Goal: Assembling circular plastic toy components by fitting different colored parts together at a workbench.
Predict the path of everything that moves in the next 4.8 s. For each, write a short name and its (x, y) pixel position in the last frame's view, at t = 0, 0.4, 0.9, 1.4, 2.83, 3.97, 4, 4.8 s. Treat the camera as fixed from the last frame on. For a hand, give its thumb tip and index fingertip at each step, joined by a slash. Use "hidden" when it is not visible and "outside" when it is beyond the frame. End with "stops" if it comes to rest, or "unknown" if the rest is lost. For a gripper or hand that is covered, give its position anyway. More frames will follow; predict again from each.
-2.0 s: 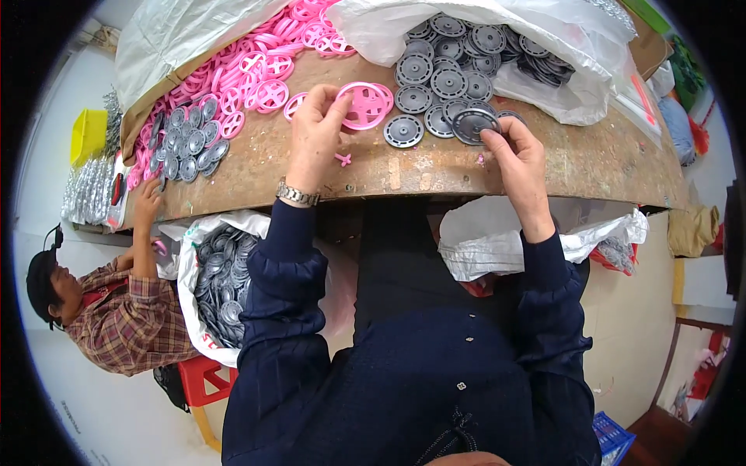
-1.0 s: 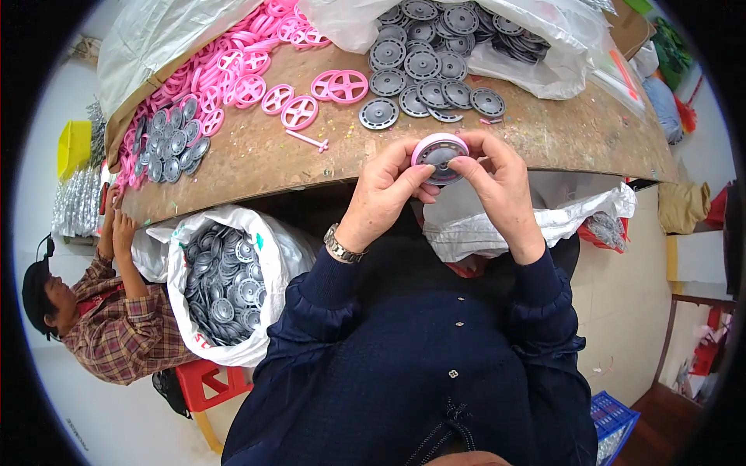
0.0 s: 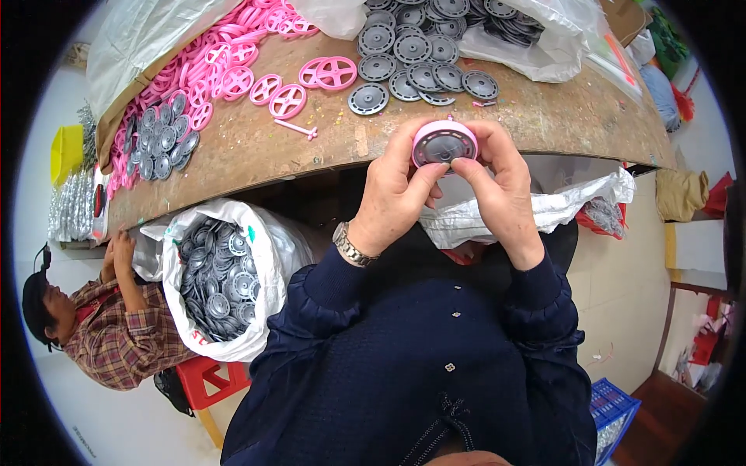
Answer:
pink spoked wheel: (445, 142) (475, 165) (523, 188) hidden hidden hidden hidden hidden
gray hubcap disc: (444, 148) (471, 174) hidden hidden hidden hidden hidden hidden
pink spoked wheel: (336, 72) (336, 72) (336, 72) (336, 72) (336, 72) (341, 72) (341, 72) (421, 124)
gray hubcap disc: (480, 84) (480, 84) (480, 84) (480, 84) (482, 83) (473, 119) (470, 120) (438, 128)
gray hubcap disc: (368, 99) (368, 99) (368, 99) (374, 96) (400, 120) (394, 110) stops
left hand: (439, 167)/(433, 121) (460, 189)/(465, 138) (396, 108)/(373, 87) (381, 101)/(364, 88) (389, 124)/(397, 119) (360, 80)/(323, 61) (360, 80)/(321, 61) (391, 105)/(433, 111)
right hand: (455, 160)/(455, 129) (482, 167)/(477, 162) (529, 187)/(535, 178) (480, 147)/(477, 137) (483, 79)/(495, 72) (489, 116)/(492, 119) (486, 117)/(489, 121) (456, 123)/(461, 121)

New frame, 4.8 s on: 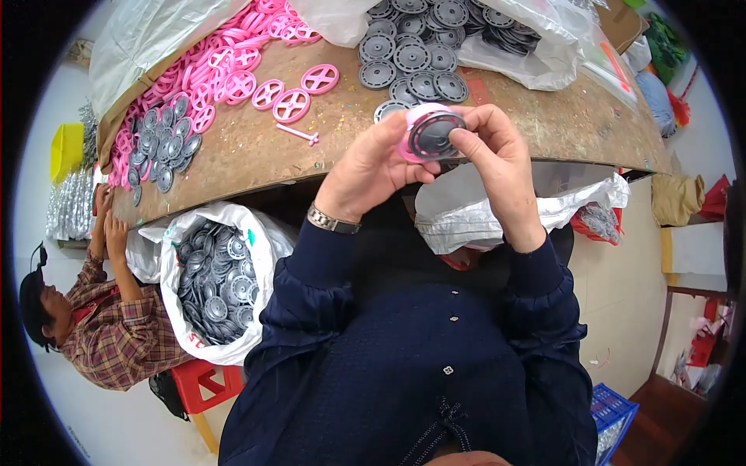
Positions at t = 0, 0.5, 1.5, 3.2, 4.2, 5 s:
pink spoked wheel: (422, 130) (437, 143) (453, 156) hidden hidden hidden
gray hubcap disc: (437, 135) (439, 150) (453, 162) hidden hidden hidden
gray hubcap disc: (450, 86) (450, 86) (450, 86) (435, 86) (458, 81) (458, 81)
white woven sack: (501, 210) (501, 210) (501, 210) (501, 210) (541, 221) (530, 221)
left hand: (392, 112)/(433, 119) (429, 148)/(436, 135) (443, 179)/(443, 138) (403, 136)/(408, 119) (482, 257)/(479, 260) (449, 190)/(448, 191)
right hand: (454, 131)/(459, 129) (456, 144)/(457, 128) (455, 165)/(455, 151) (460, 91)/(461, 87) (479, 164)/(482, 160) (512, 244)/(519, 208)

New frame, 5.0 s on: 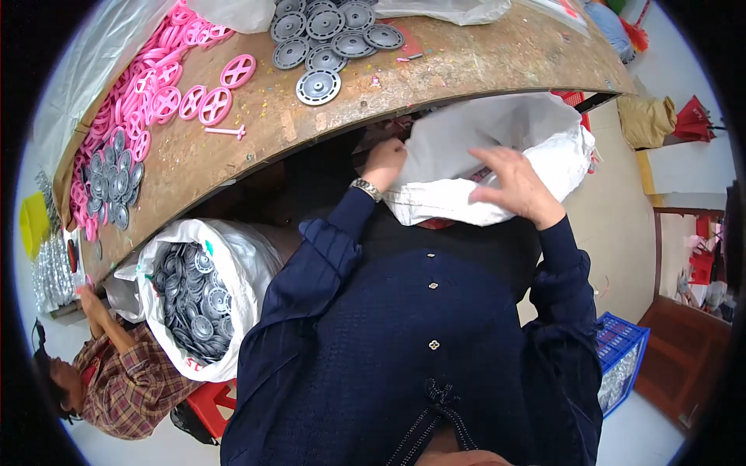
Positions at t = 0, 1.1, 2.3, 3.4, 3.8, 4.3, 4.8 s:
pink spoked wheel: (238, 71) (238, 71) (241, 70) (356, 104) (365, 99) (375, 99) (387, 114)
gray hubcap disc: (384, 36) (384, 36) (376, 38) (371, 76) (383, 84) (383, 111) (393, 127)
white woven sack: (490, 161) (455, 181) (436, 173) stops
left hand: (400, 148)/(399, 149) (344, 129)/(342, 114) (256, 74)/(224, 65) (367, 121)/(327, 48) (366, 112)/(346, 74) (359, 109)/(363, 101) (372, 119)/(373, 109)
right hand: (476, 190)/(476, 150) (457, 214)/(448, 187) (383, 42)/(399, 29) (373, 59)/(380, 64) (384, 83)/(384, 62) (389, 111)/(380, 85) (398, 117)/(392, 109)

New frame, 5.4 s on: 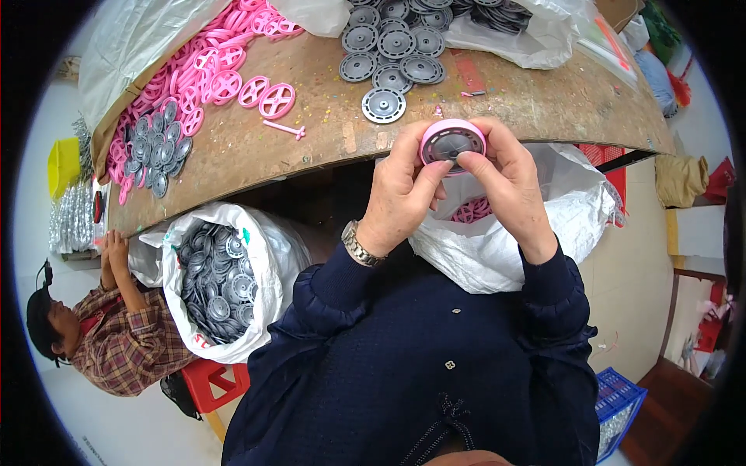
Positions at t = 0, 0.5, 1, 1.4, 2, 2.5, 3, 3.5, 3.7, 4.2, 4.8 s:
pink spoked wheel: (452, 141) (499, 177) hidden hidden hidden hidden hidden hidden hidden hidden hidden
gray hubcap disc: (452, 148) (501, 182) hidden hidden hidden hidden hidden hidden hidden hidden hidden
pink spoked wheel: (276, 100) (276, 100) (276, 100) (276, 100) (280, 95) (398, 116) (427, 122) (425, 132) (426, 124) (437, 139) (445, 127)
gray hubcap disc: (384, 105) (384, 105) (396, 107) (439, 137) (447, 138) (433, 113) (450, 104) (448, 133) (448, 131) (447, 137) (446, 139)
left hand: (444, 167)/(438, 127) (441, 151)/(421, 99) (411, 124)/(379, 73) (414, 139)/(389, 89) (299, 97)/(265, 78) (412, 141)/(394, 75) (428, 138)/(418, 107) (403, 142)/(421, 127) (418, 150)/(417, 106) (432, 157)/(431, 117) (429, 148)/(430, 123)
right hand: (463, 157)/(458, 131) (507, 189)/(503, 165) (471, 157)/(464, 132) (451, 145)/(444, 128) (459, 140)/(457, 137) (448, 109)/(440, 108) (463, 106)/(455, 102) (462, 114)/(441, 111) (458, 115)/(447, 115) (453, 128)/(451, 124) (450, 138)/(446, 121)

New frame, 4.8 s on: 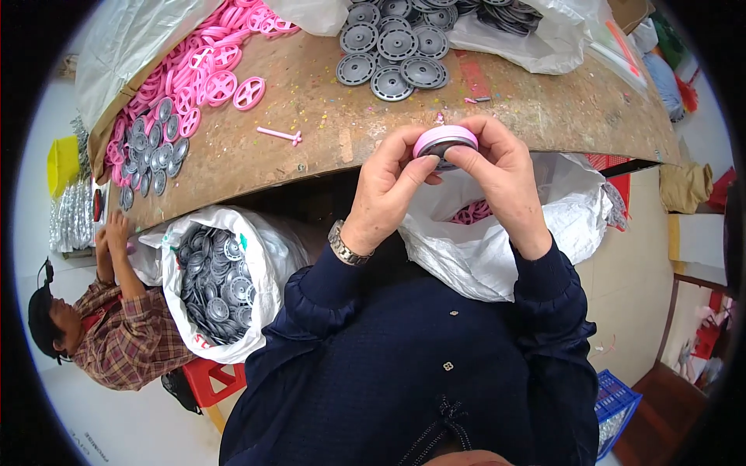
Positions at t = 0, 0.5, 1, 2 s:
left hand: (429, 159)/(430, 132) (442, 161)/(442, 130) (439, 174)/(440, 134) (269, 84)/(242, 79)
right hand: (451, 150)/(448, 131) (460, 148)/(459, 138) (460, 173)/(456, 139) (435, 81)/(443, 67)

